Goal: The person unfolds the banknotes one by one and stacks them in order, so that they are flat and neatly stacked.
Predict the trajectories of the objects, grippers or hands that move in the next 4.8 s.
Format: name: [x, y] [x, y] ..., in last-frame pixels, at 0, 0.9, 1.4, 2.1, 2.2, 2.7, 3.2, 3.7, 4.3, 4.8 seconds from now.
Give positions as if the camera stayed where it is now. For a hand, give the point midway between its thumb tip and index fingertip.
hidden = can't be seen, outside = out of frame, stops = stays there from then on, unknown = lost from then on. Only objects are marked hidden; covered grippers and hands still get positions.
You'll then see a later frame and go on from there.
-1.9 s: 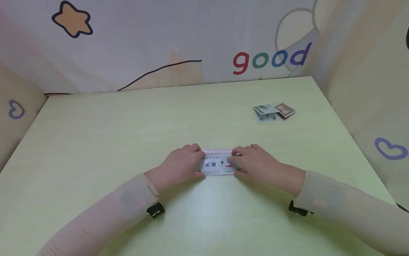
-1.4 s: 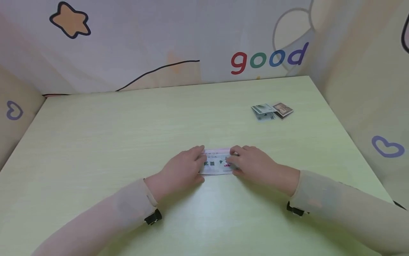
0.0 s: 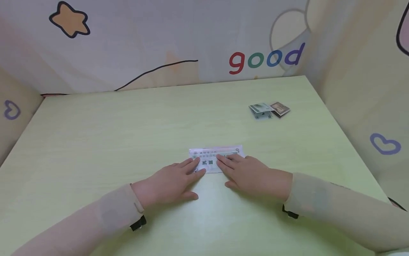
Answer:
green play banknote: [261, 110] [261, 110] [260, 110] [257, 114] [254, 116] [237, 123] [224, 149] [219, 154] [219, 143] [218, 148]
left hand: [204, 180] [206, 174] [200, 165] [194, 162] [196, 161] [203, 139] [219, 131] [215, 135] [211, 129] [208, 143]
right hand: [222, 171] [243, 150] [267, 114] [264, 107] [263, 105] [250, 109] [230, 129] [226, 137] [227, 150] [228, 148]

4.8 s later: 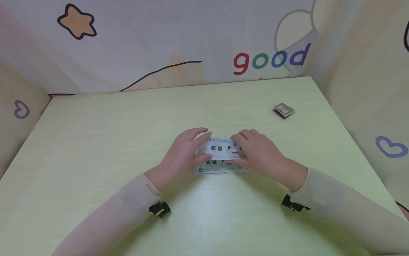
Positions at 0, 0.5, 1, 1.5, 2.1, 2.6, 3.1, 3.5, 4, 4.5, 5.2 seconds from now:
green play banknote: [222, 149] [220, 156] [220, 161] stops
left hand: [213, 144] [211, 157] [208, 159] [209, 162] [222, 176] [209, 176] stops
right hand: [232, 149] [231, 155] [232, 159] [236, 167] [236, 169] [237, 169] [237, 170] [224, 176] [221, 170] [238, 160] [284, 113]

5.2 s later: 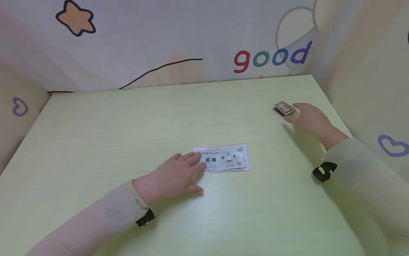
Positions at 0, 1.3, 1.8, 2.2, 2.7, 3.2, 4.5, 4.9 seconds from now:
brown play banknote: [284, 109] [265, 117] [236, 131] [229, 145] [221, 147] [222, 140] [216, 157] [215, 160]
left hand: [206, 175] [219, 154] [227, 135] [226, 143] [217, 136] [214, 128] [209, 156] [205, 161]
right hand: [285, 112] [267, 112] [242, 127] [232, 137] [236, 131] [227, 146] [226, 156] [230, 164]

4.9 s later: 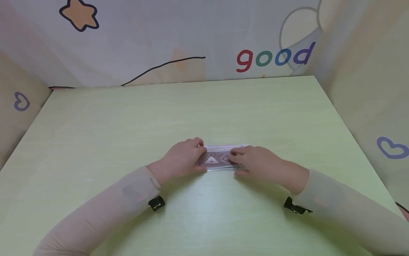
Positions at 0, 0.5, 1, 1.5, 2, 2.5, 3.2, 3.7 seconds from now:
left hand: [207, 159] [209, 168] [209, 173] [207, 172] [207, 171] [206, 170] [207, 166] [204, 168]
right hand: [232, 163] [237, 167] [239, 170] [238, 171] [238, 171] [238, 168] [238, 165] [241, 168]

